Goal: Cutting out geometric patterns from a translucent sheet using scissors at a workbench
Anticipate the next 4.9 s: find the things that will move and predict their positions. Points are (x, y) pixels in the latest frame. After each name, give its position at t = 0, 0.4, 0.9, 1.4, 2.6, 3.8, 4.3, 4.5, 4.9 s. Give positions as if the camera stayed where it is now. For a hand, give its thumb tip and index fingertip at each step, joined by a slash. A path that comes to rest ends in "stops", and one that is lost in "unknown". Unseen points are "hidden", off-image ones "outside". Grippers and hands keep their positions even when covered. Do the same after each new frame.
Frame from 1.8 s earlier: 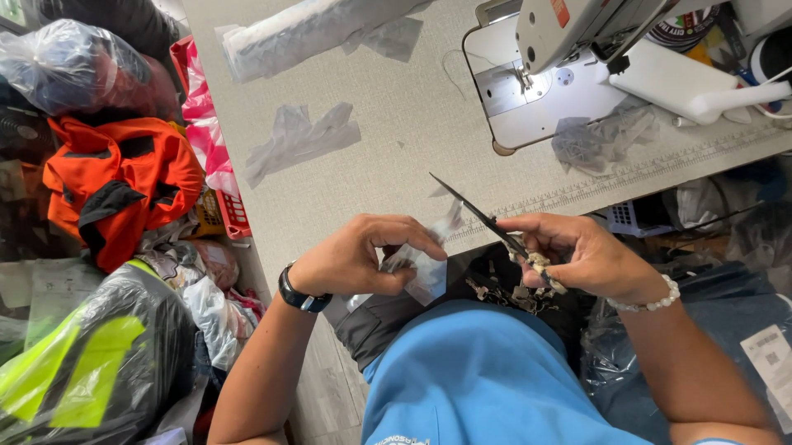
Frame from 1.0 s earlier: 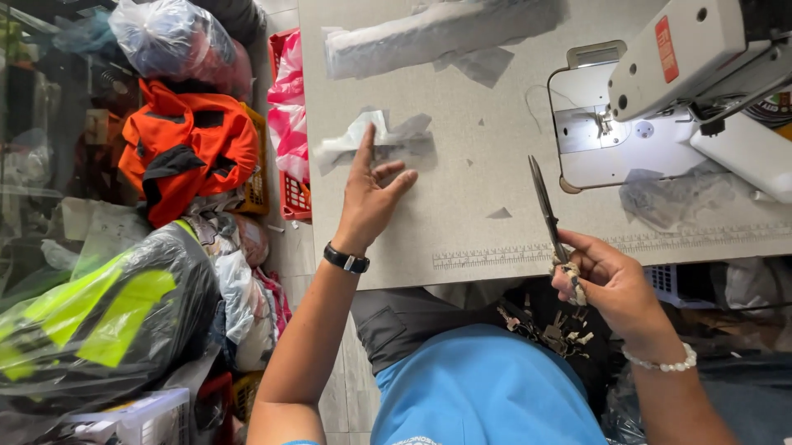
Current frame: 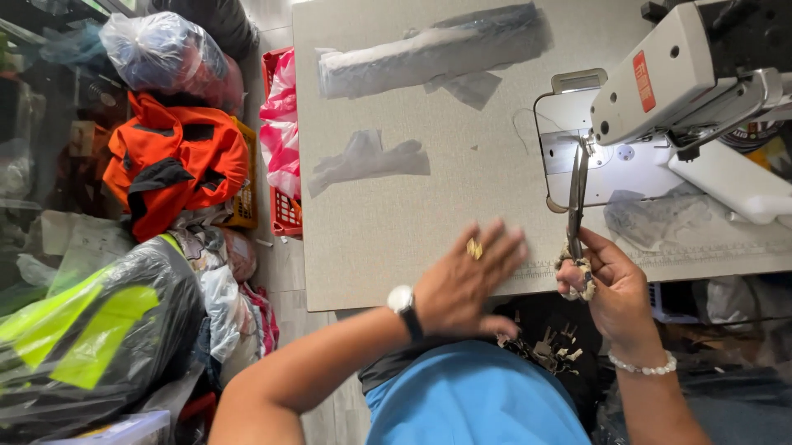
metal scissors with wrapped handles: (575, 229) (568, 228) (566, 246) (562, 246) (500, 285) (491, 270) (495, 274) (498, 278) (500, 287)
translucent sheet printed with lettering and emblems: hidden hidden (460, 43) (457, 46) (435, 146) (480, 136) (494, 148) (507, 169) (495, 169)
left hand: (516, 335)/(531, 249) (445, 194)/(440, 195) (405, 82)/(386, 53) (407, 81)/(390, 48) (438, 119)/(451, 82) (469, 188)/(453, 110) (470, 198)/(464, 121) (474, 218)/(484, 142) (445, 187)/(432, 100)
right hand: (563, 269)/(571, 228) (556, 271)/(566, 228) (553, 287)/(569, 237) (550, 287)/(562, 238) (502, 332)/(502, 275) (490, 318)/(491, 255) (494, 325)/(495, 263) (499, 330)/(499, 264) (505, 343)/(500, 280)

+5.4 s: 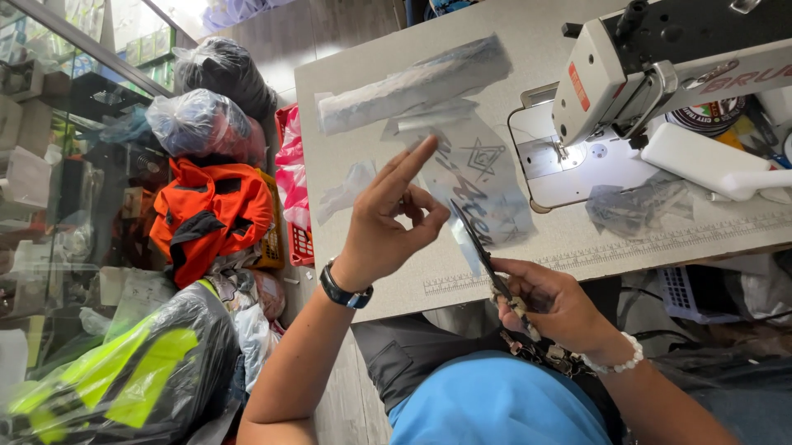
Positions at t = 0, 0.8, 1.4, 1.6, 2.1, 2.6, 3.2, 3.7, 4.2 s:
metal scissors with wrapped handles: (493, 274) (490, 286) (486, 297) (484, 296) (484, 296) (485, 285) stops
translucent sheet printed with lettering and emblems: (473, 179) (453, 182) (446, 179) (440, 175) (444, 181) (447, 164) (444, 162) (443, 184) (454, 192)
left hand: (440, 210)/(427, 144) (441, 225)/(415, 159) (427, 227)/(412, 166) (422, 227)/(415, 167) (421, 229)/(420, 173) (435, 237)/(434, 179) (441, 238)/(433, 179) (432, 224)/(409, 171) (444, 247)/(442, 192)
right hand: (499, 323)/(489, 261) (499, 336)/(488, 277) (502, 347)/(486, 282) (497, 344)/(483, 284) (501, 347)/(484, 286) (504, 340)/(485, 280) (493, 341)/(478, 280) stops

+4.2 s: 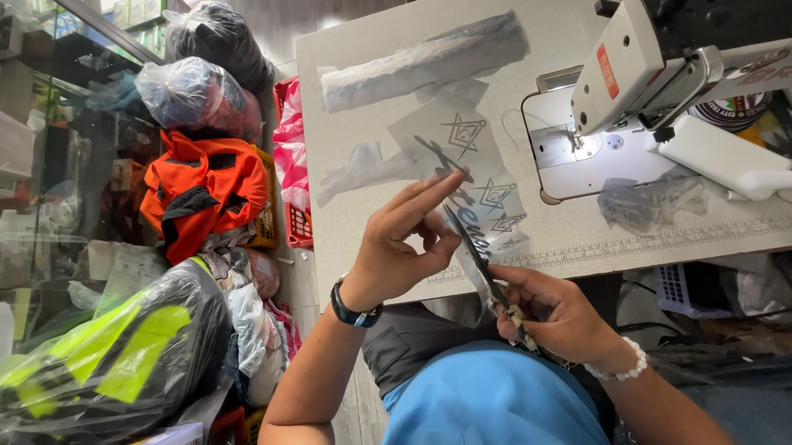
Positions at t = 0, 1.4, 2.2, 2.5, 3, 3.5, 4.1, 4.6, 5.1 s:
metal scissors with wrapped handles: (488, 277) (491, 259) (511, 246) (556, 241) (605, 206) (551, 188) (499, 263) (447, 252) (454, 251)
translucent sheet printed with lettering and emblems: (468, 179) (477, 182) (520, 218) (487, 255) (539, 236) (498, 209) (408, 171) (402, 162) (414, 164)
left hand: (454, 236)/(456, 179) (480, 237)/(480, 170) (484, 262)/(494, 251) (460, 268)/(471, 259) (481, 325)/(492, 309) (461, 295)/(441, 232) (389, 178)/(372, 151) (403, 187)/(376, 165) (419, 196)/(403, 184)
right hand: (499, 330)/(488, 267) (501, 320)/(495, 257) (504, 318)/(516, 240) (522, 299)/(551, 224) (557, 263)/(600, 204) (518, 246)/(551, 187) (485, 314)/(497, 251) (447, 301)/(444, 247) (448, 299)/(451, 238)

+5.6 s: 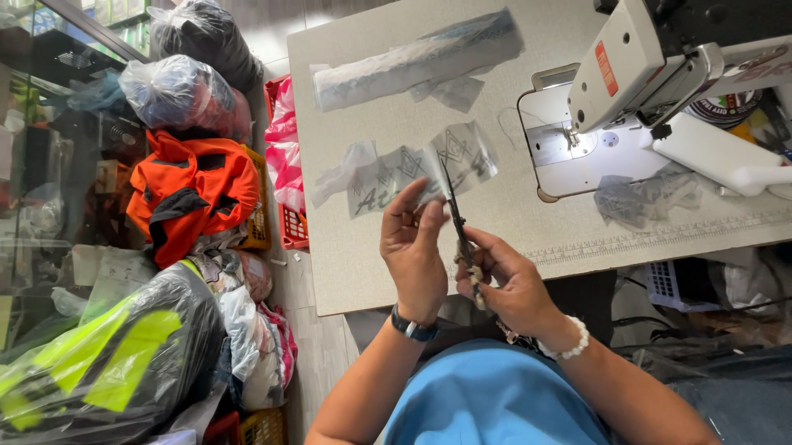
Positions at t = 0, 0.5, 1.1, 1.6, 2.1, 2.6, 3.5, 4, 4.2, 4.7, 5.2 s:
metal scissors with wrapped handles: (462, 235) (501, 270) (505, 263) (504, 266) (509, 278) (529, 296) (504, 274) (538, 262) (549, 265) (498, 257) (510, 233)
translucent sheet printed with lettering and emblems: (421, 171) (448, 224) (472, 202) (468, 205) (469, 215) (482, 244) (496, 218) (479, 144) (482, 104) (469, 137) (504, 153)
left hand: (437, 204)/(419, 183) (437, 232)/(425, 137) (462, 218)/(453, 176) (458, 219)/(449, 178) (456, 224)/(472, 186) (451, 260)/(498, 233) (472, 242)/(501, 193) (464, 186)/(467, 141) (473, 168)/(464, 133) (458, 156)/(451, 129) (492, 187)/(480, 150)
right hand: (454, 294)/(462, 230) (521, 329)/(502, 265) (518, 320)/(504, 260) (515, 322)/(503, 263) (528, 331)/(510, 273) (559, 338)/(523, 285) (522, 328)/(504, 270) (540, 300)/(540, 261) (549, 300)/(546, 265) (505, 295)/(487, 260) (504, 279)/(505, 227)

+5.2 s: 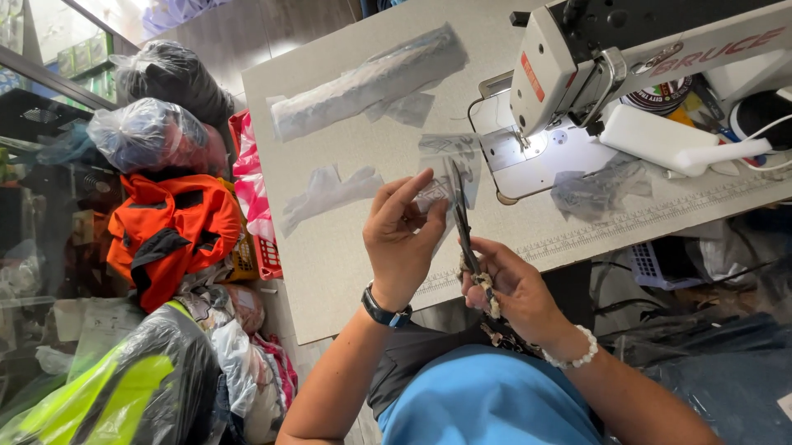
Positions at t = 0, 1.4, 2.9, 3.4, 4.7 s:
metal scissors with wrapped handles: (468, 245) (477, 266) (528, 265) (579, 265) (452, 278)
translucent sheet printed with lettering and emblems: (448, 171) (477, 207) (467, 195) (468, 189) (418, 117)
left hand: (442, 203)/(424, 171) (428, 248)/(443, 220) (473, 232)/(470, 211) (489, 197)/(454, 142) (380, 151)/(370, 129)
right hand: (467, 291)/(463, 239) (488, 310)/(480, 268) (506, 305)/(526, 252) (557, 304)/(579, 259) (456, 325)/(449, 270)

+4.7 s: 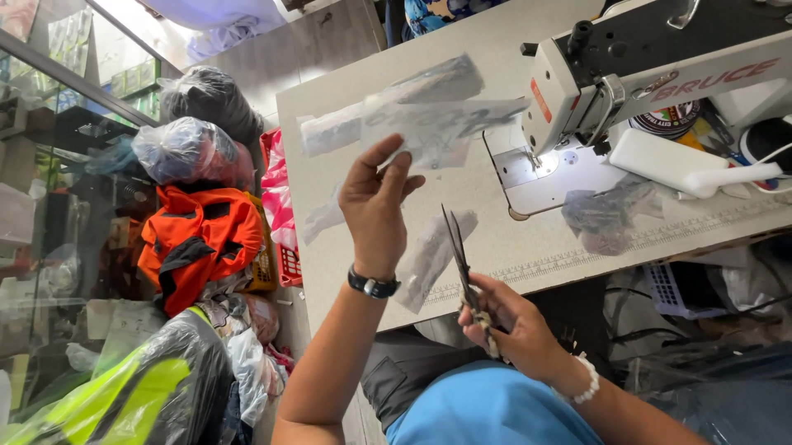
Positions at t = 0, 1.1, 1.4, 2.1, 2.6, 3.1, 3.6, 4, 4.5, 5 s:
metal scissors with wrapped handles: (467, 284) (469, 249) (477, 242) (509, 280) (501, 282) (495, 276) (505, 265) (542, 260) (576, 241) (663, 202)
translucent sheet printed with lettering and emblems: (439, 131) (472, 168) (476, 175) (473, 225) (484, 247) (488, 251) (491, 255) (501, 243) stops
curled translucent film strip: (431, 257) (431, 257) (431, 257) (431, 257) (431, 257) (431, 257) (431, 257) (431, 257) (431, 257) (435, 237)
left hand: (404, 160)/(395, 140) (457, 203)/(439, 182) (467, 215)/(449, 195) (449, 245)/(453, 226) (451, 260)/(461, 240) (457, 269)/(469, 252) (445, 237)/(450, 215) (437, 226)/(408, 173) (520, 283)/(517, 222) (449, 277)/(411, 230)
right hand: (470, 329)/(465, 277) (461, 300)/(466, 242) (468, 296)/(474, 236) (516, 317)/(502, 264) (516, 333)/(504, 255) (507, 327)/(501, 249) (508, 291)/(506, 260) (527, 294)/(561, 238) (548, 273)/(587, 231) (635, 227)/(671, 194)

